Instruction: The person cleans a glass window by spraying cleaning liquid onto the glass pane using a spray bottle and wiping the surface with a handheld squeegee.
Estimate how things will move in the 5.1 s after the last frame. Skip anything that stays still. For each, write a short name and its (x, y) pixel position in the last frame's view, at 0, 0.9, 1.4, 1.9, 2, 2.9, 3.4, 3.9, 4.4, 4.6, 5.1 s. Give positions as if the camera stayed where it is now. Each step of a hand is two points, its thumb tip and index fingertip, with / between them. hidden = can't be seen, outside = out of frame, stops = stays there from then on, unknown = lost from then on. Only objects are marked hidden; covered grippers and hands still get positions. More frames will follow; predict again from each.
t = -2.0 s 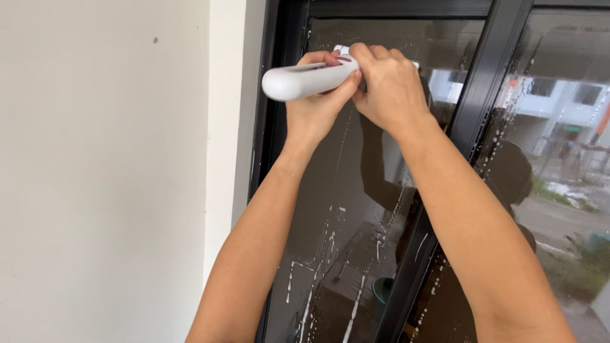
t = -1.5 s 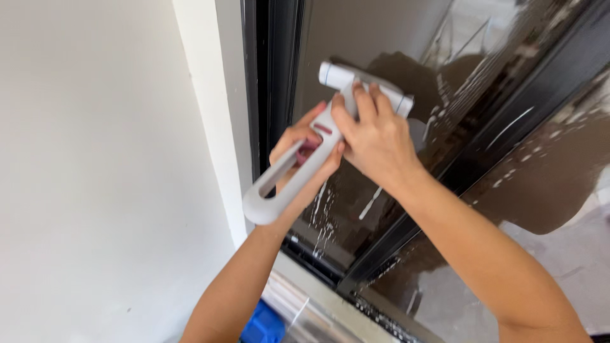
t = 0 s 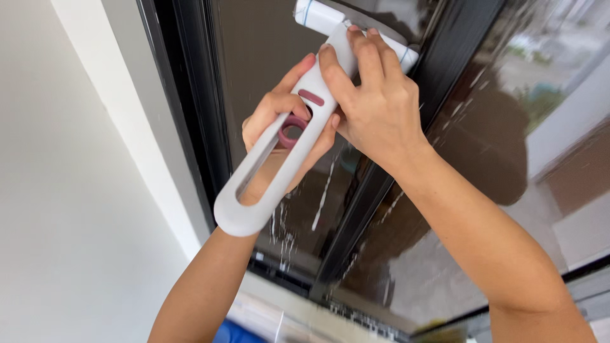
white handheld squeegee: (316, 88) (266, 221) (247, 191) (212, 156) (211, 168) (238, 262) (243, 210) (253, 245) (265, 281) (263, 281) (280, 241)
left hand: (336, 120)/(306, 112) (276, 240)/(257, 239) (211, 212)/(204, 199) (214, 207)/(190, 167) (213, 215)/(192, 177) (236, 286)/(225, 272) (236, 256)/(219, 222) (252, 285)/(239, 257) (264, 305)/(252, 287) (263, 306)/(251, 288) (277, 276)/(262, 245)
right hand: (339, 94)/(330, 50) (289, 225)/(285, 207) (256, 163)/(240, 167) (216, 132)/(220, 132) (215, 145)/(219, 146) (241, 246)/(243, 249) (248, 192)/(248, 193) (257, 225)/(260, 226) (270, 265)/(271, 266) (268, 265)/(269, 265) (288, 219)/(290, 214)

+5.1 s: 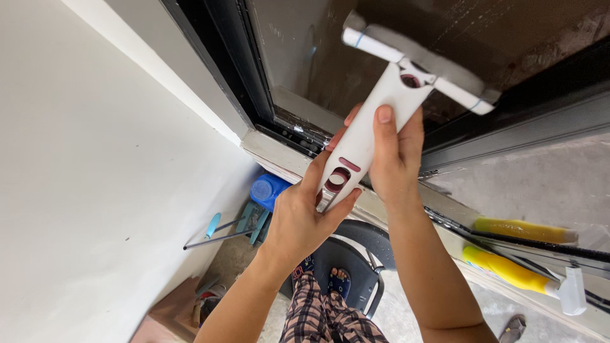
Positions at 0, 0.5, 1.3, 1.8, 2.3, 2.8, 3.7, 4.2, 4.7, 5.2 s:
white handheld squeegee: (362, 141) (331, 176) (269, 143) (286, 155) (321, 168) (338, 226) (354, 244) (274, 317) outside outside
left hand: (355, 193)/(328, 145) (330, 207)/(312, 183) (274, 176)/(256, 158) (287, 184)/(271, 164) (319, 194)/(304, 173) (331, 249)/(322, 228) (340, 264)/(333, 254) (264, 339)/(259, 335) outside outside
right hand: (385, 105)/(380, 94) (339, 157)/(335, 156) (274, 124)/(272, 124) (295, 134)/(291, 134) (330, 147)/(326, 150) (348, 215)/(344, 212) (352, 232)/(351, 220) (271, 326)/(267, 307) outside outside

